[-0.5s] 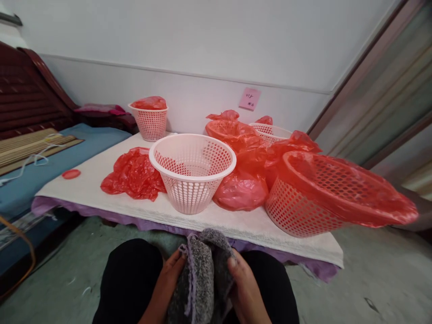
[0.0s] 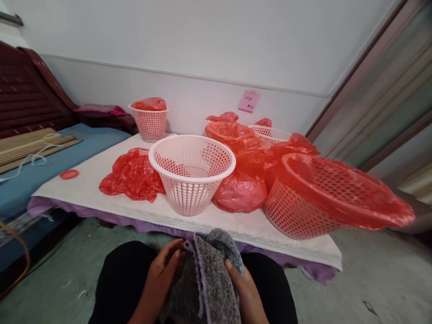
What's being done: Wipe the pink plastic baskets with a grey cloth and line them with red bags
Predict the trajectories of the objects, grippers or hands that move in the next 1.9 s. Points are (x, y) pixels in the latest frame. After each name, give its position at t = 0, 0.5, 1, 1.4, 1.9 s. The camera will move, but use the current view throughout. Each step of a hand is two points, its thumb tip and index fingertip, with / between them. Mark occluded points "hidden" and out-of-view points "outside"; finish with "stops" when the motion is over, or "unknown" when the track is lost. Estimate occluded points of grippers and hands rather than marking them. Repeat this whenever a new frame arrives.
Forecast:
grey cloth with purple trim: (208, 279) (208, 267) (225, 270) (223, 261) (223, 278)
left hand: (181, 248)/(183, 244) (199, 270)/(194, 262) (173, 255)/(166, 264) (141, 225)/(138, 220) (189, 237)/(184, 239)

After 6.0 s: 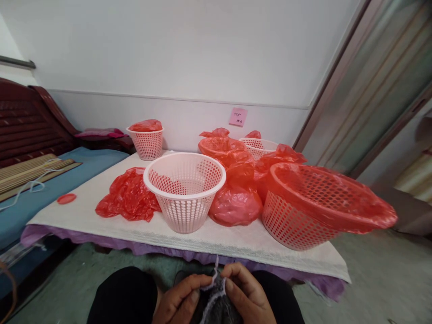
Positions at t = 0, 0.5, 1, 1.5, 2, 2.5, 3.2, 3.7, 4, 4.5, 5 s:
grey cloth with purple trim: (217, 304) (208, 310) (210, 306) (207, 306) (205, 308) (209, 312) (200, 297) (214, 289) (202, 293) (212, 289) (201, 288)
right hand: (226, 279)/(222, 279) (212, 288)/(208, 279) (217, 281)/(215, 289) (215, 283)/(216, 296) (213, 281)/(215, 296) outside/(192, 305) (224, 279)/(218, 267) (234, 264)/(227, 255) (233, 268)/(225, 256) (238, 261)/(227, 254) (227, 283)/(219, 270)

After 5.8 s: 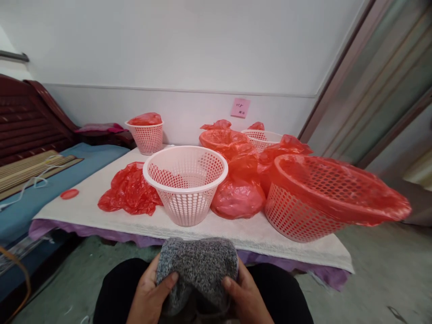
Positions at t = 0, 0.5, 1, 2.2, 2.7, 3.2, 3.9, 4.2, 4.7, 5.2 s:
grey cloth with purple trim: (198, 273) (204, 284) (225, 279) (224, 276) (225, 276) (220, 275) (208, 287) (210, 282) (204, 269) (207, 285)
left hand: (179, 267)/(174, 243) (177, 254)/(184, 254) unknown
right hand: (227, 275)/(221, 251) (237, 276)/(224, 258) (241, 269)/(235, 248) (235, 266)/(233, 247) (235, 266)/(235, 245) (239, 276)/(238, 246) (233, 283)/(230, 262) (235, 282)/(234, 259) (232, 274)/(230, 258) (222, 298)/(225, 258)

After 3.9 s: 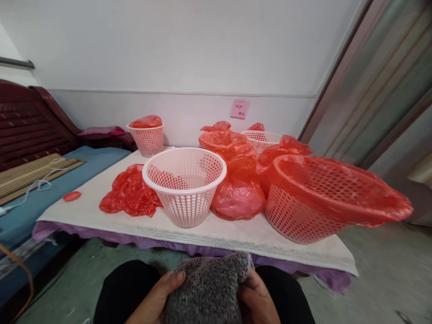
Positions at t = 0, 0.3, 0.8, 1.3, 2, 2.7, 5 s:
grey cloth with purple trim: (206, 288) (208, 283) (202, 270) (205, 286) (208, 279) (204, 284) (203, 222)
unlined pale pink plastic basket: (184, 187) (184, 187) (184, 187) (184, 187) (184, 187) (184, 187) (162, 226)
left hand: (184, 271)/(191, 273) (184, 275)/(191, 261) (175, 268)/(170, 257) (194, 285)/(193, 285) (178, 286)/(183, 273) (187, 281)/(188, 264) (189, 251)/(197, 219)
right hand: (230, 284)/(228, 263) (233, 283)/(232, 260) (230, 275)/(228, 259) (219, 300)/(223, 259) (227, 279)/(222, 268) (231, 294)/(213, 269) (207, 242)/(204, 211)

